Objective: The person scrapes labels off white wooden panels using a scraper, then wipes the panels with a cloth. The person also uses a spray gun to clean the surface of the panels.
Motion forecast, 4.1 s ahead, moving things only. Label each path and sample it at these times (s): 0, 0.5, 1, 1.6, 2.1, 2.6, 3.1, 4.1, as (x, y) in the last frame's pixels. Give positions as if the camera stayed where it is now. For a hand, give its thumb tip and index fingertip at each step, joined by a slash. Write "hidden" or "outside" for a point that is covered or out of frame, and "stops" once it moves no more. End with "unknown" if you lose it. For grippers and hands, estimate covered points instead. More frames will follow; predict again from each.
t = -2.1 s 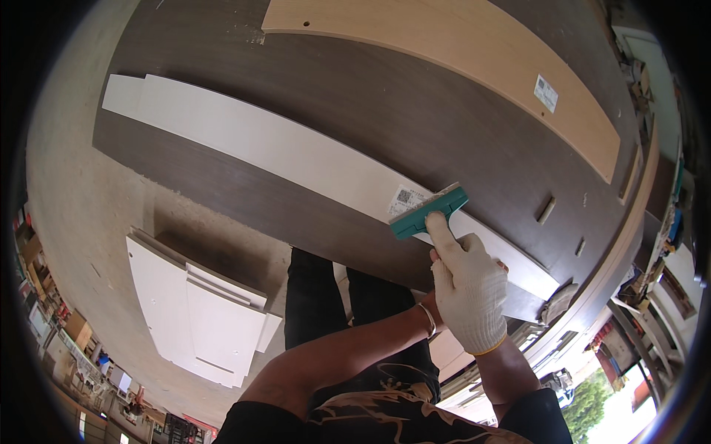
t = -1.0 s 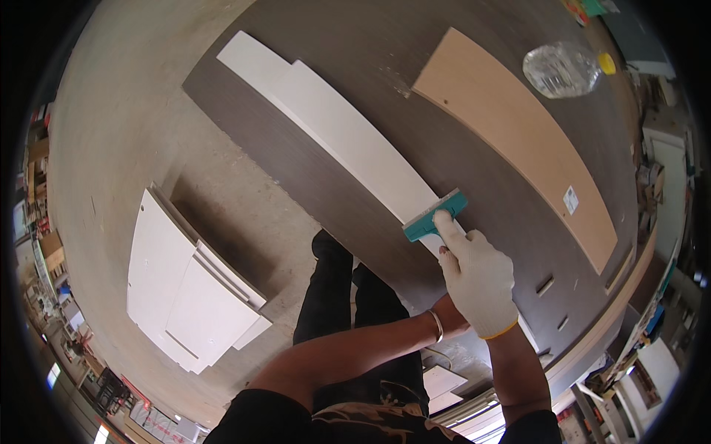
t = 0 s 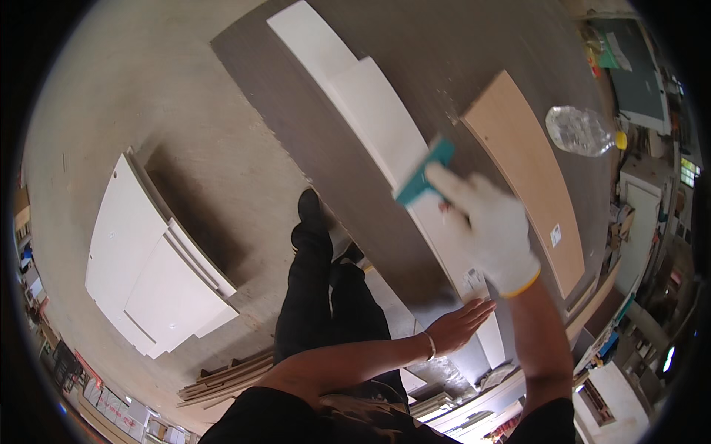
teal scraper: (423, 174) (460, 320) (447, 325) (458, 342) (465, 349) (455, 338) (452, 323) (437, 307)
long white panel with label: (428, 216) (428, 219) (433, 232) (431, 244) (439, 268) (450, 278) (446, 264) (440, 244)
left hand: (470, 332)/(488, 311) (446, 357)/(448, 353) (448, 357)/(457, 348) (447, 351)/(469, 349) (446, 350)/(467, 345) (454, 364)/(472, 355) (458, 364)/(473, 353) (466, 367)/(479, 357)
right hand: (456, 206)/(439, 173) (465, 345)/(467, 321) (453, 348)/(460, 322) (459, 363)/(468, 340) (468, 366)/(475, 347) (460, 356)/(464, 337) (456, 344)/(461, 322) (446, 330)/(448, 303)

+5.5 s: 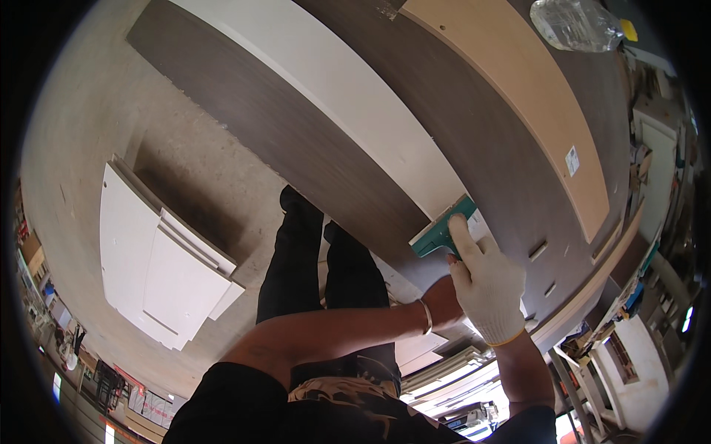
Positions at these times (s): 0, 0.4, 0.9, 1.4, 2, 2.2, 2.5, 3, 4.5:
teal scraper: (442, 229) (401, 177) (391, 152) (263, 34) (263, 23) (274, 23) (287, 10) (282, 2) (165, 120)
long white panel with label: (400, 144) (377, 117) (353, 94) (340, 104) (342, 94) (318, 87) (325, 71) (339, 77) (362, 111)
left hand: (474, 300)/(481, 295) (477, 293)/(483, 286) (465, 267)/(473, 258) (472, 264)/(496, 239) (472, 262)/(498, 235) (472, 230)/(482, 196) (440, 154)/(431, 124) (440, 158)/(431, 128) (375, 97)/(372, 42)
right hand: (452, 257)/(453, 216) (422, 212)/(414, 159) (415, 188)/(406, 131) (299, 44)/(274, 12) (298, 29)/(279, 2) (311, 25)/outside (332, 6)/outside outside (198, 147)/(184, 60)

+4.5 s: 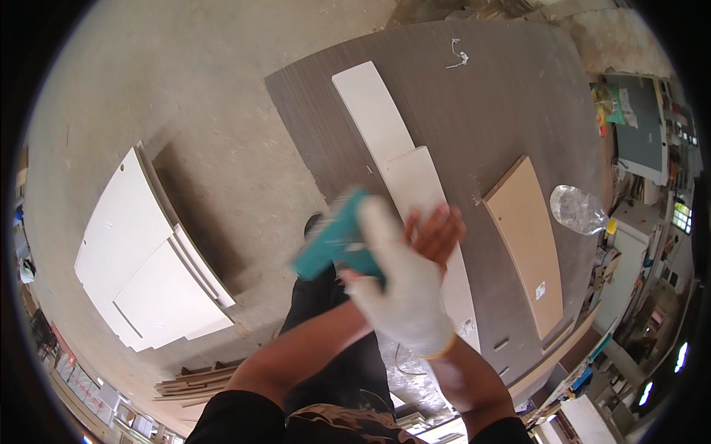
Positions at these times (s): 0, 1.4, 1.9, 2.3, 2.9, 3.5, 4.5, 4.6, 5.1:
teal scraper: (336, 239) (410, 281) (367, 334) (383, 343) (369, 357) (352, 349) (349, 351) (344, 347) (338, 339)
long white panel with label: (450, 272) (436, 262) (436, 295) (434, 299) (446, 303) (451, 316) (438, 311) stops
left hand: (449, 253)/(464, 222) (361, 246)/(392, 223) (394, 259)/(436, 244) (400, 254)/(451, 244) (427, 290)/(468, 271) (431, 320)/(464, 310) (394, 335)/(426, 322) (391, 339)/(421, 326) (428, 356)/(450, 350)
right hand: (359, 272)/(377, 207) (410, 304)/(446, 275) (358, 350)/(372, 344) (373, 351)/(377, 352) (360, 368)/(359, 361) (342, 360)/(345, 355) (340, 362)/(341, 355) (335, 358)/(336, 352) (322, 344)/(327, 338)

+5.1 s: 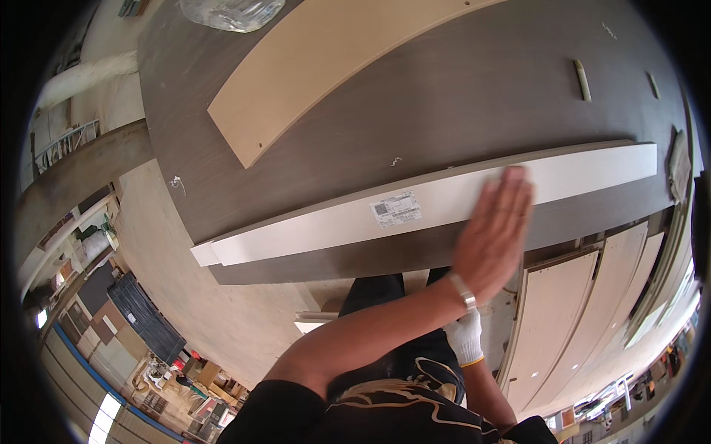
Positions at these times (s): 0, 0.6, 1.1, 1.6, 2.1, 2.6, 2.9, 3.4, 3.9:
teal scraper: (460, 288) (436, 290) (433, 292) (435, 293) (436, 294) (434, 292) (446, 293) (472, 298) (497, 301)
long white panel with label: (439, 200) (453, 197) (466, 184) (453, 153) (449, 157) (451, 178) (469, 175) outside outside
long plain white panel: (203, 254) (203, 254) (203, 254) (203, 254) (203, 254) (203, 254) (202, 267) (184, 162) (176, 155)
left hand: (516, 233)/(531, 195) (398, 230)/(401, 180) (398, 219)/(417, 177) (378, 173)/(359, 189) (374, 169)/(369, 188) (389, 223)/(389, 170) (424, 206)/(427, 165) (409, 8)/outside (364, 66)/outside
right hand: (441, 311)/(450, 296) (428, 310)/(436, 301) (422, 311)/(430, 301) (419, 308)/(431, 297) (422, 310)/(430, 298) (423, 309)/(429, 298) (431, 307)/(439, 297) (448, 308)/(457, 299) (471, 308)/(484, 296)

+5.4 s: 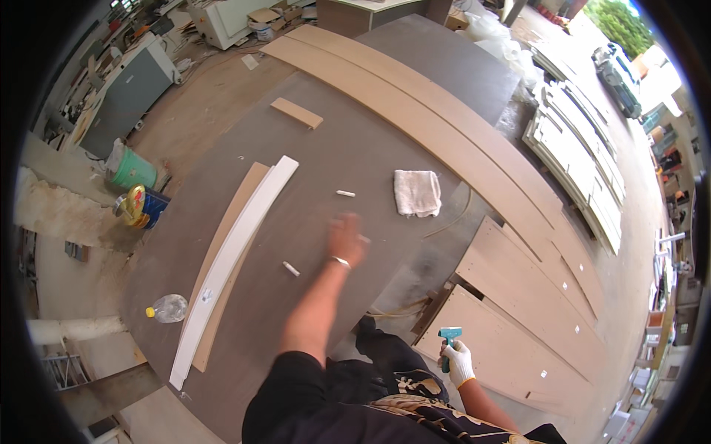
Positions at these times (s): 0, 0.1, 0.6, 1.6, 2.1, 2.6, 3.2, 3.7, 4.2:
teal scraper: (450, 335) (445, 327) (375, 273) (287, 213) stops
thick white crayon stick: (291, 269) (291, 269) (291, 269) (291, 269) (291, 269) (291, 269) (286, 255) (293, 228) hidden
left hand: (361, 239)/(355, 218) (411, 294)/(424, 277) (337, 305)/(327, 289) (306, 420)/(295, 418) (193, 386)/(190, 384) (295, 335)/(293, 317) (298, 257)/(294, 250) (290, 236)/(293, 230) (282, 216)/(283, 205)
right hand: (444, 348)/(444, 344) (442, 339)/(441, 336) (379, 285)/(378, 285) (307, 276)/(296, 264) (392, 356)/(388, 346) (416, 402)/(419, 391) (440, 413)/(443, 405) (418, 425)/(422, 419) (391, 436)/(394, 430)

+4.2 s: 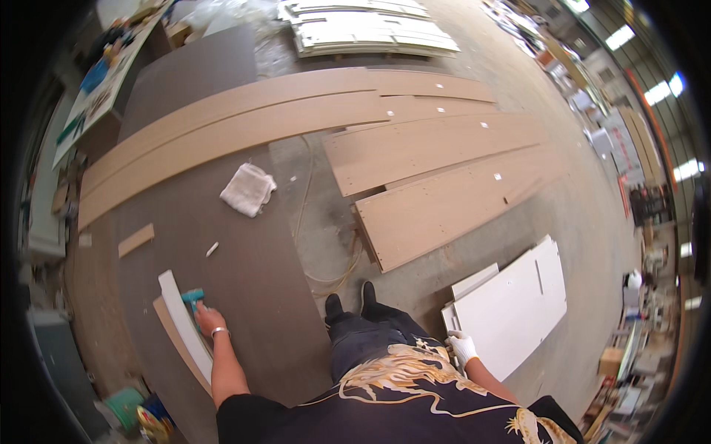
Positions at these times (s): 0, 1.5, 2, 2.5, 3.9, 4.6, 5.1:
narrow tan wooden strip: (531, 186) (531, 186) (521, 181) (520, 183) (249, 435) outside outside
left hand: (207, 309)/(199, 302) (367, 338)/(358, 331) (430, 290)/(425, 287) (455, 255)/(448, 246) (250, 384)/(243, 389) (230, 412)/(235, 407) (250, 407)/(236, 403)
right hand: (451, 339)/(449, 332) (485, 235)/(487, 236) (493, 203)/(493, 208) (490, 206)/(486, 201) (361, 323)/(362, 334) (408, 301)/(403, 301) (417, 306)/(409, 302)

